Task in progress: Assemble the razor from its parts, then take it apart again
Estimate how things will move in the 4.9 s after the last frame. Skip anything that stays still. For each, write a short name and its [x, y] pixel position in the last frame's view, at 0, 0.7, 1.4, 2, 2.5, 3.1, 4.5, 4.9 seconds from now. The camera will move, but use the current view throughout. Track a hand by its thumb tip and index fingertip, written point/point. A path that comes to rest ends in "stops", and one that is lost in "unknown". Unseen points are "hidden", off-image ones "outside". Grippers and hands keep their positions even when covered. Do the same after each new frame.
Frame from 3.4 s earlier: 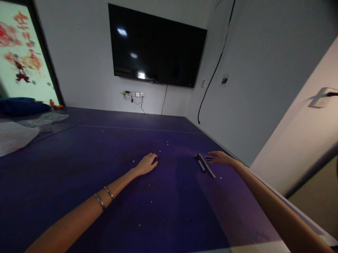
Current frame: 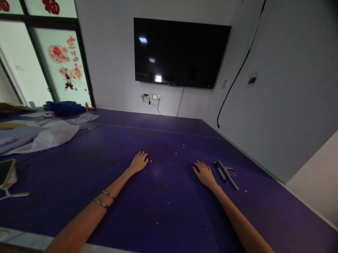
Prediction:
short black and silver razor body: [221, 172] [221, 172] [219, 168] [219, 170] [202, 156] [180, 155] [166, 162] [165, 161]
left hand: [148, 158]/[148, 154] [148, 158]/[147, 154] [147, 158]/[147, 154] [148, 158]/[147, 154] [172, 154]/[173, 155] [184, 153]/[181, 160] [169, 159]/[166, 159] [168, 162]/[162, 165]
right hand: [194, 168]/[194, 163] [199, 165]/[196, 163] [223, 175]/[221, 174] [224, 176]/[221, 175] [204, 160]/[202, 163] [185, 164]/[181, 163] [218, 171]/[215, 173] [226, 174]/[232, 178]

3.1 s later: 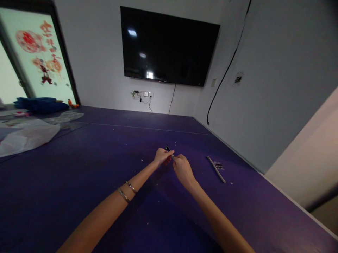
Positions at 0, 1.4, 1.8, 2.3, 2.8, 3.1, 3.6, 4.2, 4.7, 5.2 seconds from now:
short black and silver razor body: [171, 153] [157, 160] stops
long curved gray razor handle: [216, 169] [216, 169] [216, 169] [205, 167] [169, 163] stops
rectangular razor blade cartridge: [219, 166] [219, 166] [219, 166] [219, 166] [219, 166] [219, 166] [219, 166] [221, 166] [212, 162] [175, 158]
left hand: [175, 151]/[172, 158] [161, 157]/[157, 157] [159, 160]/[153, 164] [160, 161]/[155, 164] [160, 161]/[156, 163] [160, 161]/[156, 163] [155, 154]/[152, 160] stops
right hand: [176, 162]/[173, 160] [207, 166]/[205, 168] [215, 168]/[220, 172] [205, 168]/[208, 173] [168, 163]/[170, 166] [166, 162]/[168, 164] [191, 159]/[191, 157] [217, 167]/[219, 160] [209, 164]/[212, 158] [171, 160]/[175, 152]

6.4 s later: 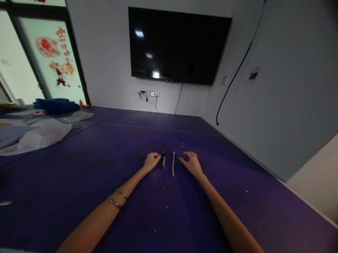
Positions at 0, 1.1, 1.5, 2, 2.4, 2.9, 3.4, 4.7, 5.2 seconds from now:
short black and silver razor body: [164, 160] [164, 160] [164, 160] [164, 160] [164, 160] [164, 160] [165, 162] [155, 158] [157, 158]
left hand: [160, 155]/[157, 161] [161, 155]/[157, 161] [160, 155]/[157, 161] [151, 153]/[152, 149] [151, 155]/[151, 151] [152, 155]/[153, 152] [167, 156]/[163, 154] [158, 151]/[158, 155] [160, 153]/[159, 156]
right hand: [181, 158]/[183, 154] [172, 166]/[173, 167] [171, 163]/[174, 166] [193, 162]/[193, 158] stops

